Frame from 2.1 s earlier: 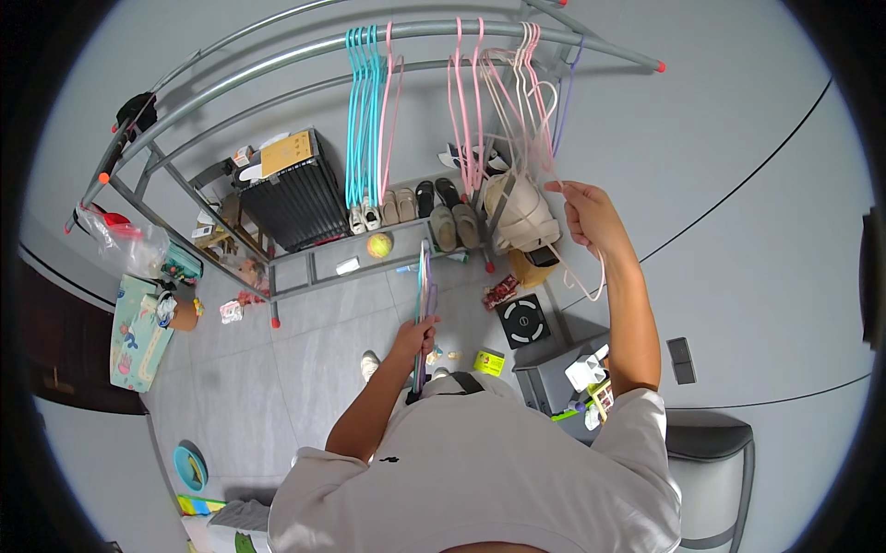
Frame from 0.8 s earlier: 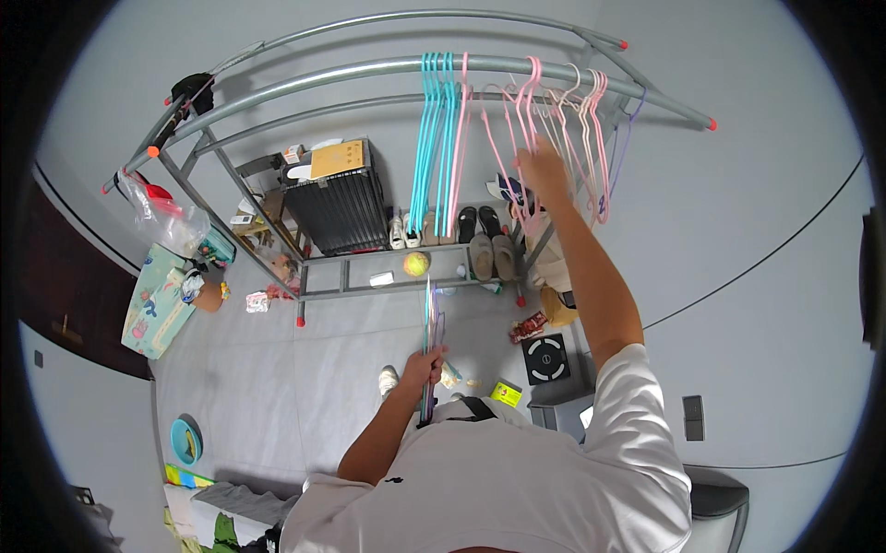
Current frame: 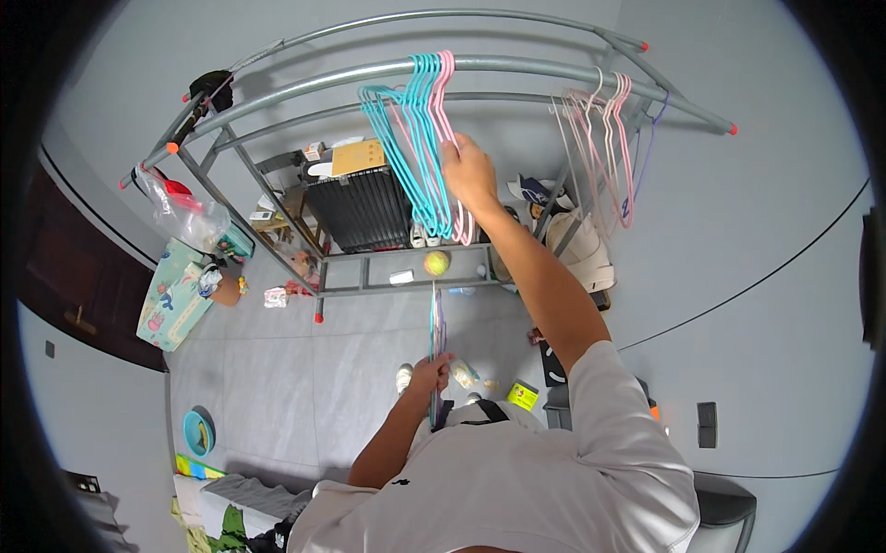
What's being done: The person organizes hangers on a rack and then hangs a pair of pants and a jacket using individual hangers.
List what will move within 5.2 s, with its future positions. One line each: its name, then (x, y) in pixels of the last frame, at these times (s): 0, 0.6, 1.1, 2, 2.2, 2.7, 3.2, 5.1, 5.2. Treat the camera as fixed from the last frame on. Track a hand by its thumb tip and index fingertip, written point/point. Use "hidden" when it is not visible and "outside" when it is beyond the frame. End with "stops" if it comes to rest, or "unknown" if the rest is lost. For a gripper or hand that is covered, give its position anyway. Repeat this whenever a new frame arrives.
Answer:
purple wire hanger: (442, 339) (464, 316) (500, 303) (669, 224) (684, 185) (675, 152) (671, 168) (661, 164) (661, 164)
thin pale pink hanger: hidden hidden hidden (550, 257) (558, 244) (555, 233) (564, 239) (568, 241) (580, 266)
teal plastic hanger: (435, 346) (453, 326) (488, 312) (530, 276) (535, 265) (529, 259) (539, 264) (500, 269) (499, 268)
left hand: (446, 353)/(451, 357) (459, 332)/(474, 342) (493, 327)/(509, 334) (536, 281)/(544, 296) (541, 270)/(549, 286) (537, 264)/(545, 281) (546, 265)/(557, 283) (509, 273)/(520, 294) (509, 273)/(521, 294)
right hand: (447, 142)/(455, 135) (508, 215)/(508, 209) (502, 304)/(498, 304) (685, 222)/(682, 224) (698, 170)/(697, 169) (693, 144)/(691, 140) (678, 157)/(683, 150) (576, 216)/(579, 219) (579, 231)/(582, 234)

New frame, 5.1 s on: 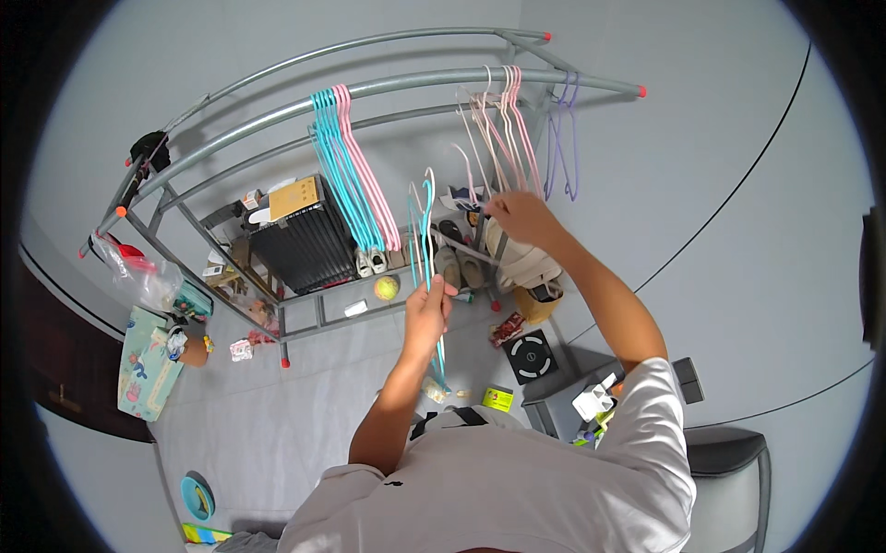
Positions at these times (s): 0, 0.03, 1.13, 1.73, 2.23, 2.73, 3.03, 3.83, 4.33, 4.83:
thin pale pink hanger: (482, 232) (499, 254) (533, 220) (430, 175) (396, 170) (395, 156) stops
cream pink wire hanger: (431, 249) (430, 251) (432, 249) (412, 261) (397, 267) (403, 268) (408, 283) (508, 294) (494, 238) (455, 155)
teal plastic hanger: (426, 274) (426, 273) (430, 266) (409, 279) (394, 281) (402, 282) (405, 298) (439, 317) (418, 336) (369, 311)
left hand: (435, 276)/(452, 294) (436, 276)/(452, 294) (438, 266)/(453, 284) (418, 283)/(437, 302) (401, 285)/(422, 302) (408, 281)/(430, 296) (410, 298)/(432, 313) (439, 327)/(448, 349) (397, 360)/(411, 390) (354, 354)/(377, 387)
right hand: (491, 209)/(497, 212) (498, 223)/(503, 225) (556, 201)/(545, 205) (424, 143)/(418, 149) (387, 145)/(388, 145) (398, 239)/(402, 236) (409, 277)/(410, 248) (525, 281)/(519, 270) (484, 209)/(475, 195) (441, 126)/(442, 114)

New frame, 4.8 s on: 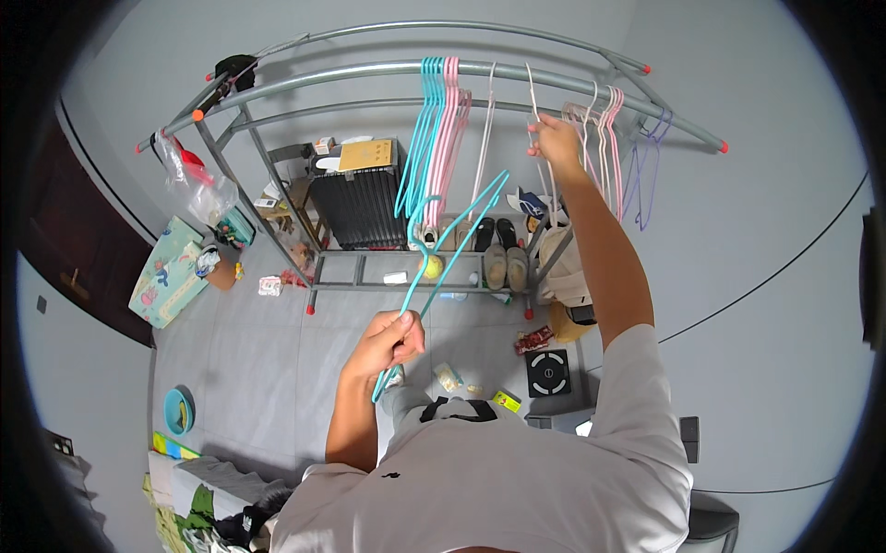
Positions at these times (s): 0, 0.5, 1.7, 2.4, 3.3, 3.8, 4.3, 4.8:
pair of pink plastic hangers: (446, 142) (446, 142) (460, 136) (481, 140) (535, 148) (537, 138) (541, 143) (567, 145)
purple wire hanger: (649, 173) (649, 173) (649, 173) (651, 171) (662, 183) (657, 191) (634, 170) (601, 162)
purple wire hanger: (634, 170) (634, 170) (634, 170) (636, 168) (658, 181) (653, 189) (631, 169) (598, 160)
thin pale pink hanger: (485, 141) (485, 141) (485, 141) (485, 141) (548, 145) (552, 136) (556, 143) (575, 149)
cream pink wire hanger: (543, 155) (530, 145) (550, 142) (550, 142) (550, 142) (559, 139) (565, 145) (579, 153)
teal plastic hanger: (432, 274) (292, 204) (411, 151) (442, 137) (512, 150) (496, 142) (503, 145) (537, 153)
bunch of teal plastic hangers: (422, 138) (422, 138) (422, 138) (456, 131) (524, 143) (513, 137) (518, 141) (549, 147)
bunch of pale pink wire hangers: (609, 155) (609, 155) (609, 155) (609, 155) (609, 155) (609, 155) (609, 155) (591, 154)
left hand: (405, 310)/(415, 350) (277, 216)/(307, 256) (420, 138)/(414, 127) (494, 135)/(445, 122) (538, 154)/(524, 135) (544, 161)/(524, 140) (545, 155)/(508, 132) (564, 166)/(551, 133)
right hand: (536, 125)/(538, 114) (528, 135)/(543, 118) (464, 188)/(471, 171) (637, 193)/(661, 193) (663, 188)/(664, 183) (672, 211)/(675, 201) (640, 180)/(639, 172) (601, 181)/(604, 174)

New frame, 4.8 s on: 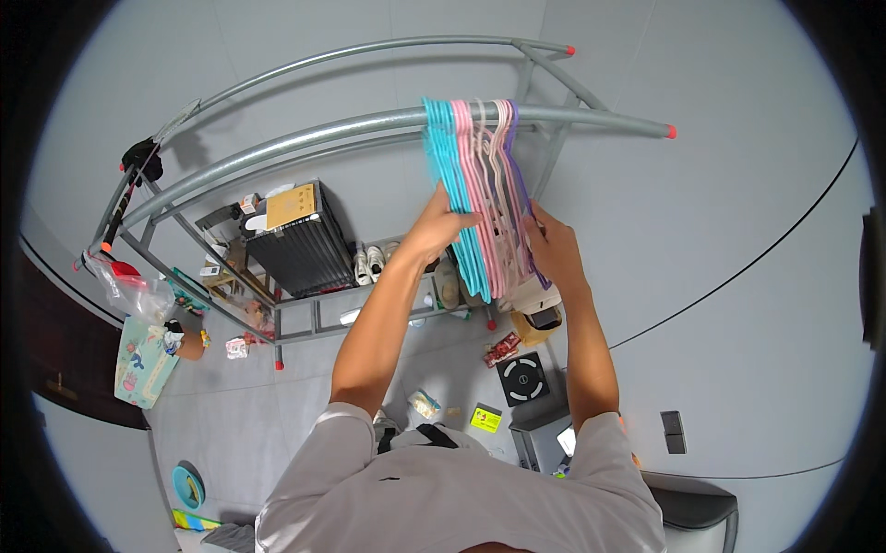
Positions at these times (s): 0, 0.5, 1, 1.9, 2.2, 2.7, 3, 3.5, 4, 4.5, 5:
pair of pink plastic hangers: (475, 194) (526, 188) (493, 183) (512, 200) stops
purple wire hanger: (525, 194) (558, 184) (536, 197) (552, 210) stops
purple wire hanger: (521, 194) (555, 184) (533, 197) (549, 208) stops
thin pale pink hanger: (487, 194) (535, 189) (510, 189) hidden hidden hidden hidden hidden hidden hidden hidden
cream pink wire hanger: (494, 194) (539, 188) (514, 189) hidden hidden hidden hidden hidden hidden hidden hidden
teal plastic hanger: (447, 200) (500, 191) (461, 182) hidden hidden hidden hidden hidden hidden hidden hidden
bunch of teal plastic hangers: (455, 198) (507, 188) (469, 181) (498, 194) stops
bunch of pale pink wire hangers: (508, 194) (545, 188) (522, 193) (540, 201) stops
left hand: (479, 213)/(461, 171) (535, 212)/(529, 179) (501, 244)/(488, 219) (375, 432)/(378, 431) (368, 484)/(376, 491) outside outside outside outside outside outside
right hand: (527, 218)/(531, 204) (565, 219)/(570, 206) (530, 280)/(550, 267) (388, 438)/(396, 437) (371, 495)/(384, 493) outside outside outside outside outside unknown

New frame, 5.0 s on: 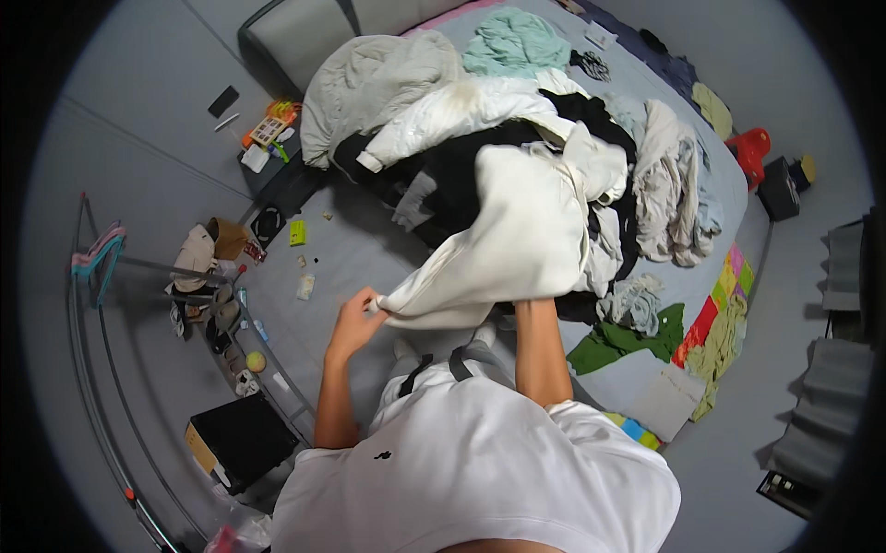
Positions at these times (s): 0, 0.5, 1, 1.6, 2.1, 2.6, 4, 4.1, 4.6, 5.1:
purple wire hanger: (100, 237) (100, 237) (100, 237) (100, 237) (100, 237) (102, 237) (136, 176) (137, 177) (125, 216) (108, 220)
cream sweatpants: (512, 235) (291, 312) (170, 362) (164, 318) (147, 284) (142, 281) (133, 267) (131, 264) stops
left hand: (387, 314)/(388, 298) (225, 301)/(228, 288) (150, 361)/(145, 361) (155, 333)/(152, 338) (141, 314)/(136, 320) (147, 294)/(135, 293) (128, 294)/(125, 299) (126, 292)/(123, 297) (122, 286)/(120, 291) (123, 267)/(119, 273)

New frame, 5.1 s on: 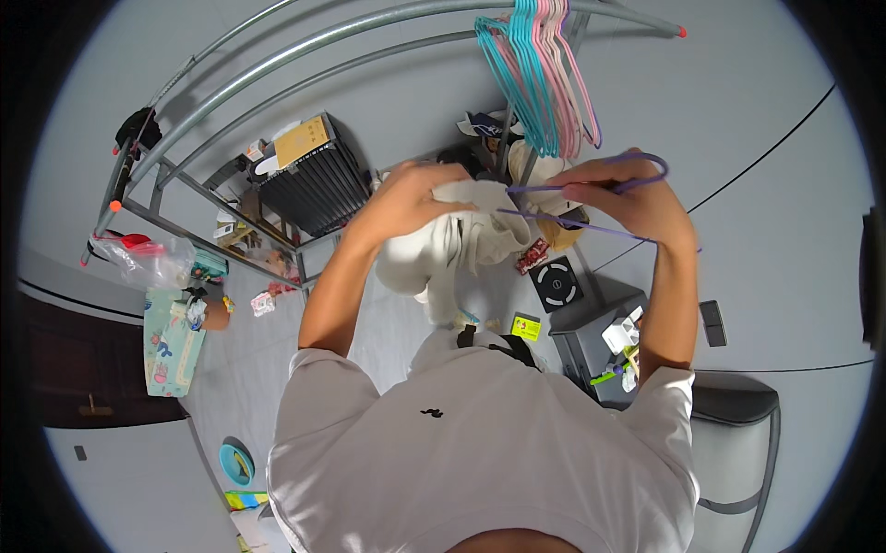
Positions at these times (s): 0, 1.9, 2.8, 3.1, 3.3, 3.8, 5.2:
purple wire hanger: (581, 207) (530, 182) (419, 168) (385, 200) (392, 232) (418, 209) (394, 83)
cream sweatpants: (450, 242) (441, 245) (381, 256) (404, 254) (409, 256) (437, 254) (405, 142)
left hand: (470, 206)/(465, 182) (462, 202)/(443, 183) (329, 202)/(329, 213) (322, 222)/(315, 231) (360, 245)/(343, 236) (391, 226)/(364, 233) (374, 106)/(377, 98)
right hand: (576, 197)/(564, 183) (488, 179)/(492, 159) (468, 256)/(470, 235) (514, 207)/(527, 199) (520, 215)/(529, 208) (497, 217)/(526, 197) (469, 140)/(491, 151)

